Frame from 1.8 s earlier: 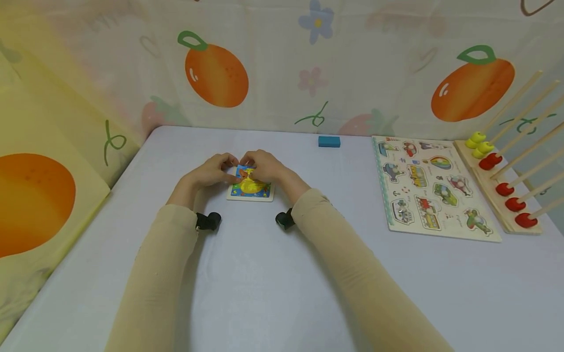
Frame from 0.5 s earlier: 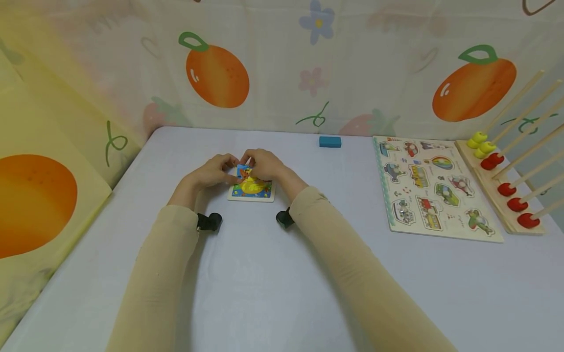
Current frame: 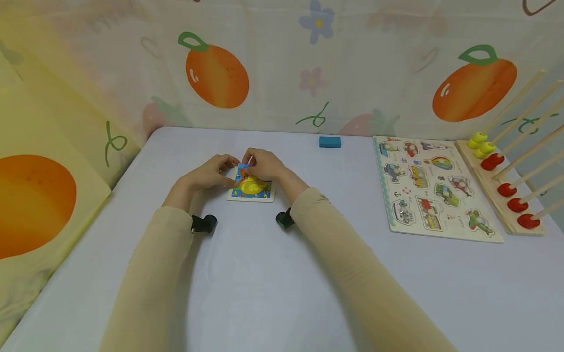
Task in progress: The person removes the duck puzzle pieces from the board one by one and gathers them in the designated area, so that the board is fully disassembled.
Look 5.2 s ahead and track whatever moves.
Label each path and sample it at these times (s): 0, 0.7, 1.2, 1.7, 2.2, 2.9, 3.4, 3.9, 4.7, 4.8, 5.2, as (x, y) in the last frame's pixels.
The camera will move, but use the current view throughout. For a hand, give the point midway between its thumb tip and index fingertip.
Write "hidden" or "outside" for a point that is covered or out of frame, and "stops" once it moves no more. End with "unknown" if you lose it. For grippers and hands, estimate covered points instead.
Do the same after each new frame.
blue puzzle piece with orange duck beak: (244, 169) (245, 162) (272, 156) (295, 162) (298, 164) stops
right hand: (239, 168) (244, 160) (269, 153) (292, 158) (295, 161) (294, 161) (296, 160) (297, 160) (295, 147) (292, 147) (271, 152)

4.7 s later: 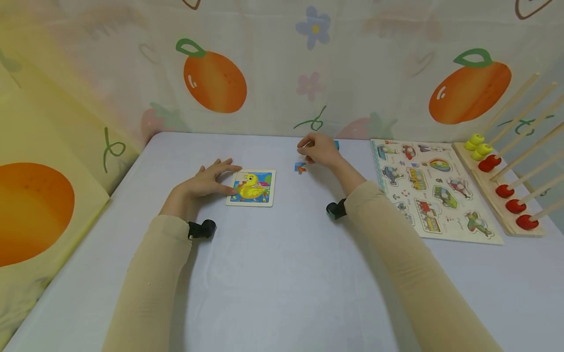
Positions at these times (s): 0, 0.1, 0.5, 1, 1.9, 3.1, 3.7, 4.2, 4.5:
right hand: (293, 150) (290, 150) (269, 155) (247, 167) (242, 178) (243, 178) (244, 176) (246, 171) (246, 170)

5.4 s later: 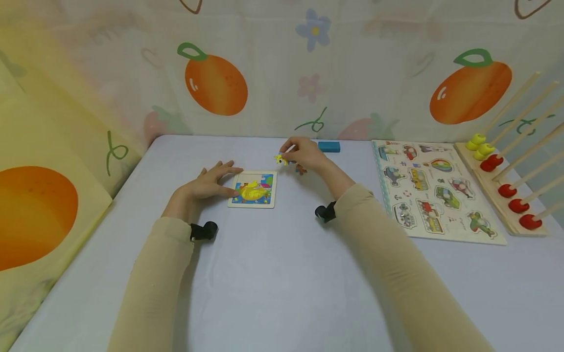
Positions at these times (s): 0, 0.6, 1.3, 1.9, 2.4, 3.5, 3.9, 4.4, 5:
puzzle piece with yellow duck head: (281, 159) (308, 156) (318, 164) stops
right hand: (276, 155) (302, 152) (313, 161) (313, 163) (313, 165) (308, 156) (289, 160) (271, 168) (257, 179)

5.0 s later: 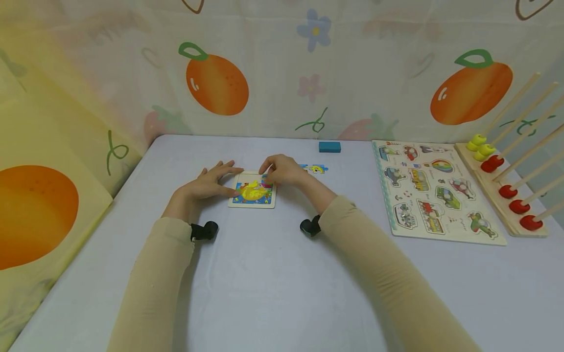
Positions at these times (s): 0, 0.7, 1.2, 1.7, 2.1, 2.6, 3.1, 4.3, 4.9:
blue puzzle piece with pink patch: (266, 180) (265, 181) (265, 182) (265, 182) (265, 181) (265, 181) (265, 181) (274, 164) (302, 154)
right hand: (258, 179) (259, 185) (259, 185) (259, 185) (259, 185) (260, 185) (259, 185) (268, 161) (295, 152)

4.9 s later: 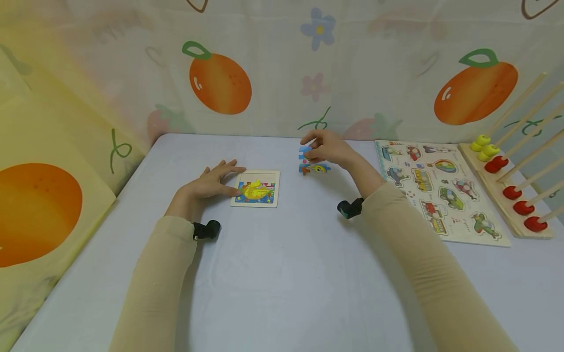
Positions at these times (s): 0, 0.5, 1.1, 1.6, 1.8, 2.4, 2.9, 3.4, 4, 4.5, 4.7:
blue puzzle piece with pink patch: (305, 154) (328, 154) (338, 164) (339, 167) stops
right hand: (298, 151) (321, 152) (332, 162) (332, 165) (332, 165) (333, 166) (333, 162) (321, 158) (292, 167) (268, 172) (260, 175)

